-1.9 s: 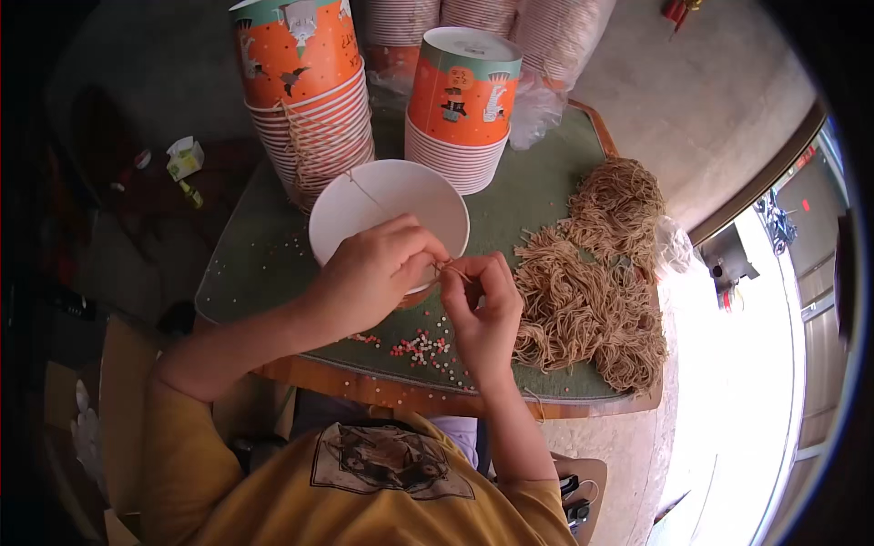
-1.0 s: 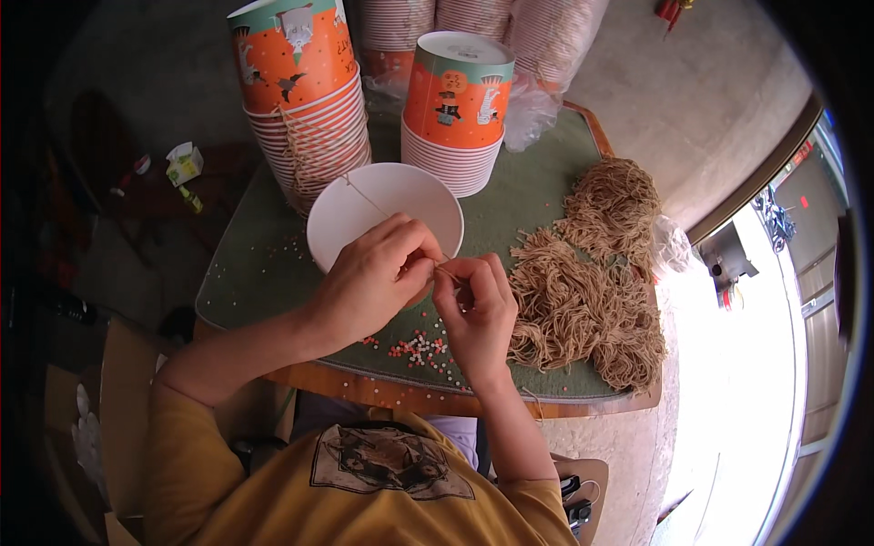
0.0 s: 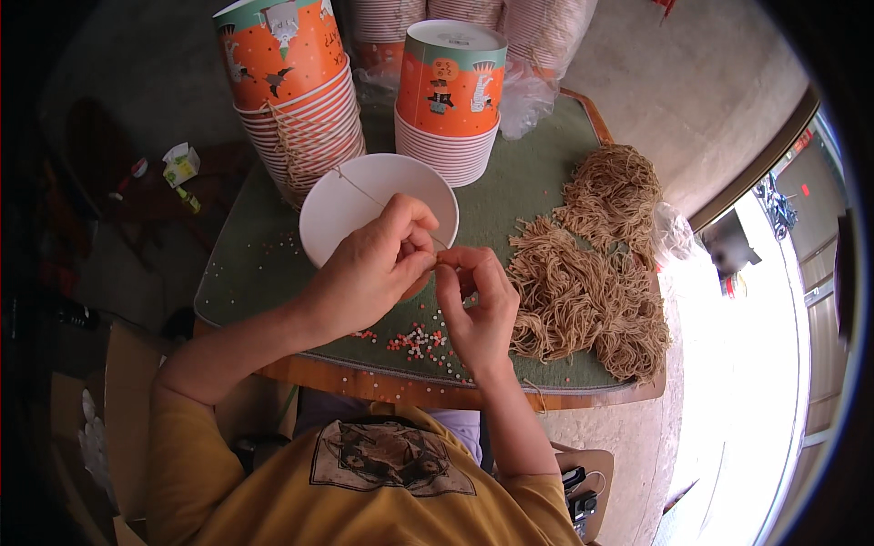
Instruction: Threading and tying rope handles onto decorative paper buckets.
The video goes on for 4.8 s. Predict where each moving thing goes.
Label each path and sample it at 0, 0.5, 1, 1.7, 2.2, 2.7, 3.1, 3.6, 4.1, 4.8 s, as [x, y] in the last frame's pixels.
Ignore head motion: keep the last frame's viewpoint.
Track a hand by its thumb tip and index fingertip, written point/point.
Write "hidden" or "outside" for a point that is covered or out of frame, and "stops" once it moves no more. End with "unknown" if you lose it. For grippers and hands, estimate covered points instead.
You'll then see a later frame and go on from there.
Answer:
orange paper bucket: [377, 216] [377, 216] [373, 218] [388, 221] [388, 211] [355, 138] outside [284, 33] [285, 45] [285, 45]
strand of tan twine: [380, 205] [384, 206] [433, 269] [425, 260] [393, 293] [331, 203] [271, 110] [277, 134] [277, 141] hidden
orange paper bucket: [451, 82] [451, 82] [451, 82] [451, 82] [451, 82] [451, 82] [451, 82] [437, 85] [466, 67] [602, 22]
left hand: [427, 259]/[425, 227] [420, 267]/[429, 250] [410, 265]/[410, 254] [405, 294]/[416, 283] [359, 272]/[366, 271] [200, 130]/[228, 76] [243, 1]/outside [237, 32]/[228, 2] [229, 66]/[192, 50] [430, 43]/[431, 42]
right hand: [442, 268]/[450, 259] [448, 271]/[452, 271] [424, 299]/[434, 294] [412, 332]/[414, 320] [405, 325]/[402, 289] [477, 39]/[446, 50] outside [402, 39]/[412, 17] [476, 42]/[488, 25] [659, 45]/[671, 47]

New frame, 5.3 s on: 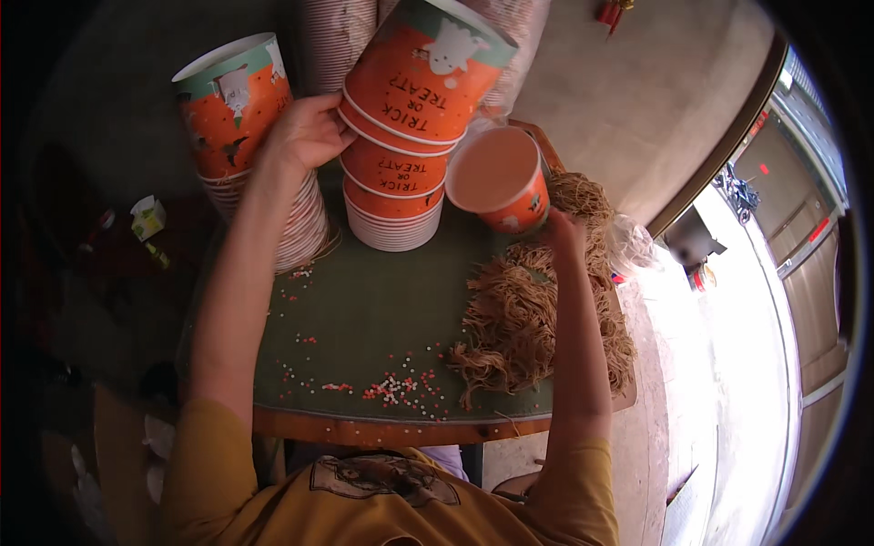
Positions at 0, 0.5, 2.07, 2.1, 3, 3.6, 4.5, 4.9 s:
orange paper bucket: [426, 74] [435, 77] [535, 243] stops
orange paper bucket: [396, 141] [400, 130] [355, 287] [354, 287] [347, 295] [344, 283] [331, 286] [313, 289]
strand of tan twine: hidden hidden hidden hidden [431, 392] [439, 331] [371, 325] [375, 318]
left hand: [340, 94]/[351, 90] [351, 73]/[366, 71] [378, 342]/[384, 330] [378, 342]/[386, 328] [324, 396]/[323, 388] [414, 315]/[403, 286] [354, 328]/[371, 313] [357, 306]/[354, 305]
right hand: [554, 204]/[558, 205] [486, 100]/[508, 19] [482, 317]/[488, 317] [480, 317]/[486, 317] [341, 403]/[345, 397] [445, 336]/[450, 342] [371, 331]/[383, 336] [381, 324]/[389, 322]

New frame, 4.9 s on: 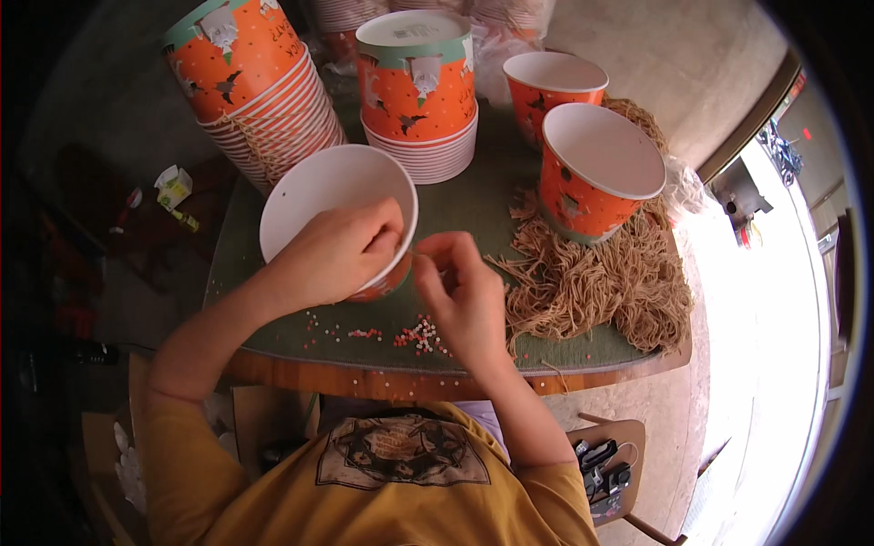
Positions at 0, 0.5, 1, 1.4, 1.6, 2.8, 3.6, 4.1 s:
orange paper bucket: [340, 221] [342, 221] [340, 228] [349, 241] [367, 243] [394, 245] stops
strand of tan twine: [412, 253] [404, 227] [397, 234] [420, 233] [450, 236] [486, 265] [474, 267] [477, 276]
left hand: [391, 239]/[387, 237] [403, 247]/[410, 207] [410, 236]/[415, 233] [424, 240]/[439, 237] [448, 245]/[460, 247] [475, 258]/[477, 244] [467, 250]/[473, 233] [470, 286]/[472, 278]
right hand: [419, 260]/[429, 257] [408, 231]/[406, 238] [407, 241]/[401, 244] [431, 183]/[411, 191] [466, 181]/[448, 189] [518, 256]/[514, 237] [481, 275]/[491, 275] [484, 278]/[493, 280]

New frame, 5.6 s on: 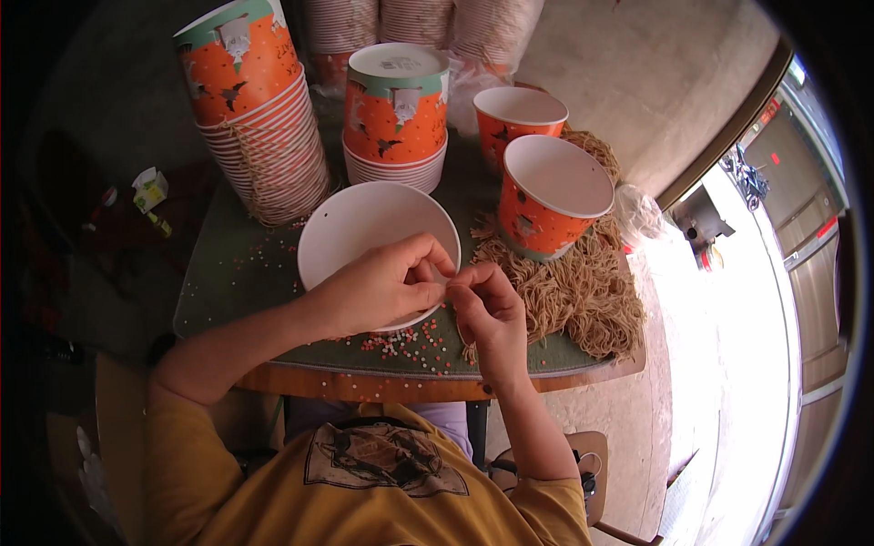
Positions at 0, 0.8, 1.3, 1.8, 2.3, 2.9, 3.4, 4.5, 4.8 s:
left hand: [438, 293]/[441, 280] [440, 278]/[436, 267] [437, 285]/[437, 283] [444, 266]/[452, 258] [430, 272]/[456, 244] [436, 277]/[438, 266] [439, 283]/[461, 256] [441, 277]/[440, 263] [439, 278]/[436, 265]

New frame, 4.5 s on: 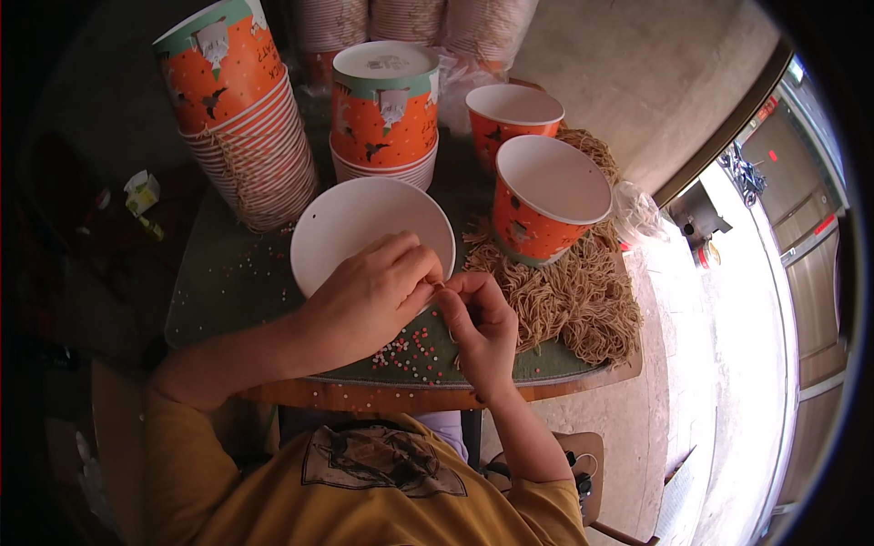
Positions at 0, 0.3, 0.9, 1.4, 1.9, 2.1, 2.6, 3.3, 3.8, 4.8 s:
orange paper bucket: [371, 251] [371, 253] [373, 251] [372, 253] [366, 256] [362, 256] [401, 246] [381, 236] [381, 225] [322, 258]
strand of tan twine: [441, 287] [440, 286] [450, 284] [449, 287] [429, 297] [423, 304] [366, 334] [357, 329] [354, 315] [381, 265]
left hand: [429, 289]/[428, 275] [428, 290]/[424, 277] [438, 286]/[441, 260] [424, 290]/[429, 269] [420, 273]/[422, 265] [426, 277]/[427, 263] [332, 333]/[314, 313] [349, 279]/[363, 288] [349, 269]/[348, 268] [265, 291]/[248, 279]
right hand: [443, 294]/[445, 290] [439, 297]/[446, 293] [455, 290]/[460, 283] [459, 292]/[454, 290] [429, 320]/[432, 324] [419, 323]/[418, 327] [373, 367]/[367, 371] [371, 346]/[365, 350] [366, 350]/[365, 351] [436, 262]/[418, 253]

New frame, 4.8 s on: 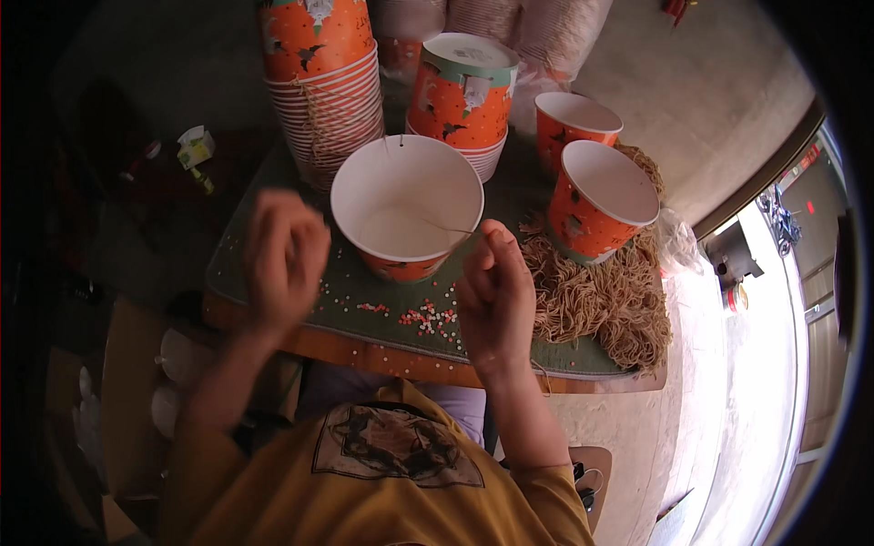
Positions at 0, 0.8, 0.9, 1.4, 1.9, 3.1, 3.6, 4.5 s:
orange paper bucket: [407, 206] [407, 206] [407, 206] [403, 206] [399, 205] [392, 195] [388, 193] [394, 198]
strand of tan twine: [451, 229] [441, 255] [447, 257] [450, 235] [448, 230] [431, 224] [430, 208] [426, 199]
left hand: [333, 235]/[319, 220] [395, 320]/[391, 314] [386, 307]/[385, 299] [388, 265]/[393, 250] [394, 248]/[409, 230] [424, 244]/[436, 227] [428, 251]/[426, 259] [444, 242]/[446, 251]
right hand: [502, 234]/[487, 223] [418, 326]/[425, 302] [418, 318]/[425, 312] [420, 283]/[427, 294] [413, 274]/[420, 280] [433, 245]/[439, 238] [434, 244]/[449, 222] [453, 227]/[455, 214]

